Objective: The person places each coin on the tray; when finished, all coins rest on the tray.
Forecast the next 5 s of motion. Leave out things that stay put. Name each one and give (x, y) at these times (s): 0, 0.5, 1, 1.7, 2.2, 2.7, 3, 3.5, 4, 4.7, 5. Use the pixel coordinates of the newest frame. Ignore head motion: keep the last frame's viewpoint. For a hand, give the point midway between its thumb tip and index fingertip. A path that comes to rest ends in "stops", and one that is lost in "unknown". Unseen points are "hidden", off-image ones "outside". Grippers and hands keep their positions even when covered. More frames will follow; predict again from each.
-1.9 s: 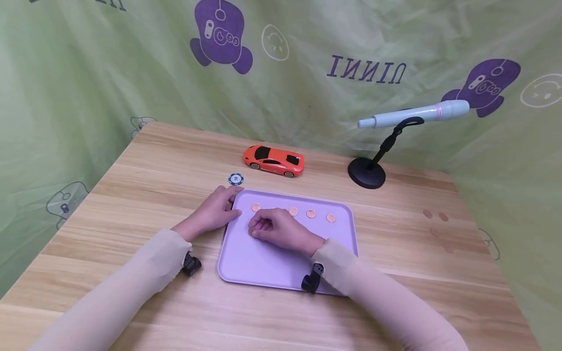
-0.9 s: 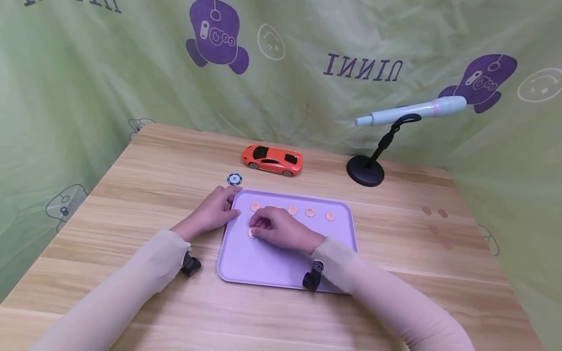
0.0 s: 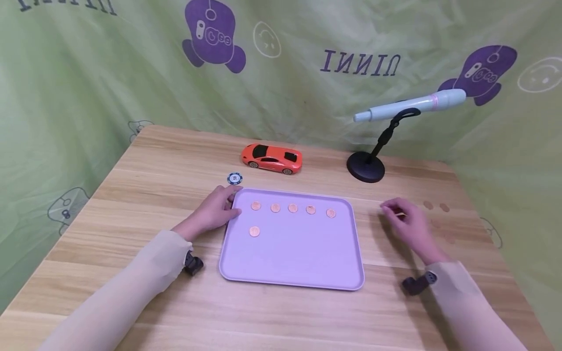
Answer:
copper coin: (448, 239) (448, 239) (449, 239) (449, 239) (450, 237) (422, 221) (379, 205) (316, 212) (282, 227) (272, 232) (273, 231)
right hand: (385, 209) (452, 227) (452, 240) (451, 238) (454, 236) (425, 219) (380, 205) (318, 213) (281, 227) (270, 233) (272, 233)

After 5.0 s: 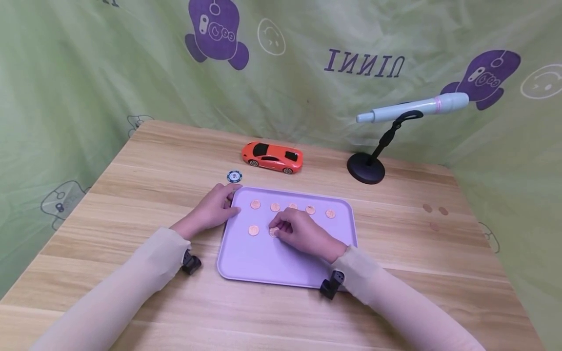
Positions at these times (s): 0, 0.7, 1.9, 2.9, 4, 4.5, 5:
copper coin: (435, 227) (435, 227) (435, 227) (434, 226) (435, 227) (436, 226) (393, 212)
right hand: (272, 232) (272, 233) (351, 209) (435, 226) (439, 228) (437, 225) (395, 213)

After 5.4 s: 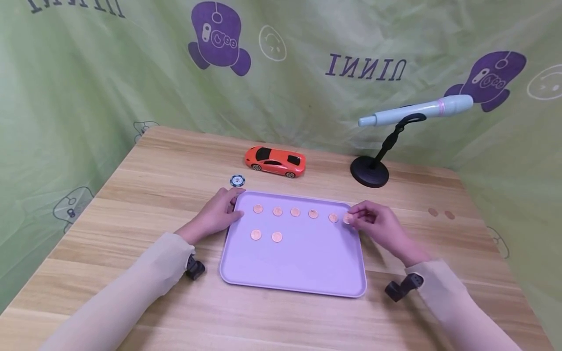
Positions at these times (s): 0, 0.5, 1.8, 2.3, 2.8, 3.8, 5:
copper coin: (349, 218) (315, 235) (296, 239) stops
right hand: (351, 220) (315, 237) (297, 241) (311, 234) (380, 215) (455, 209) (453, 216)

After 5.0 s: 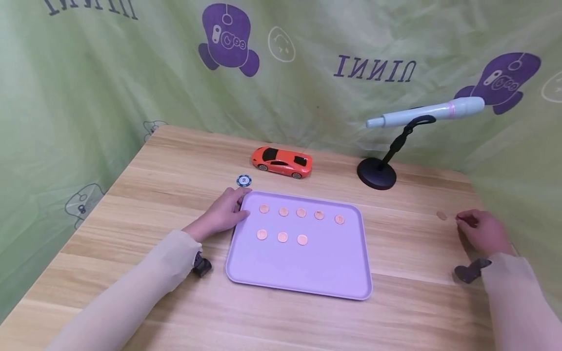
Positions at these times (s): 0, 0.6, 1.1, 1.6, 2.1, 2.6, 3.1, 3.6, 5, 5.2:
copper coin: (458, 218) (459, 219) (459, 220) (437, 199) (370, 202) (328, 239) (322, 243) stops
right hand: (462, 220) (466, 219) (464, 217) (437, 196) (371, 203) (329, 240) (323, 245) (324, 242) (439, 211) (439, 211)

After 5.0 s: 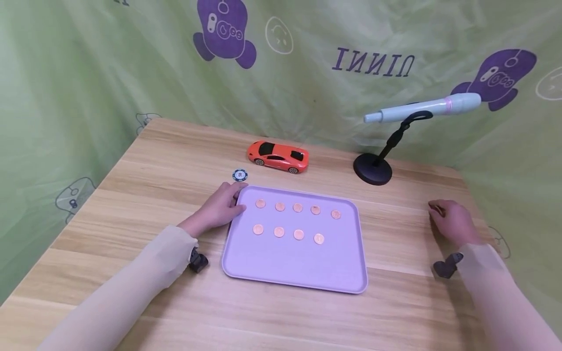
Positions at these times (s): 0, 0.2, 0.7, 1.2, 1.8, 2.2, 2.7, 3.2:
copper coin: (433, 210) (433, 210) (434, 211) (432, 211) (392, 208) (360, 223) (338, 242) (338, 240)
right hand: (433, 206) (433, 207) (438, 209) (435, 209) (394, 206) (362, 225) (339, 245) (338, 243)

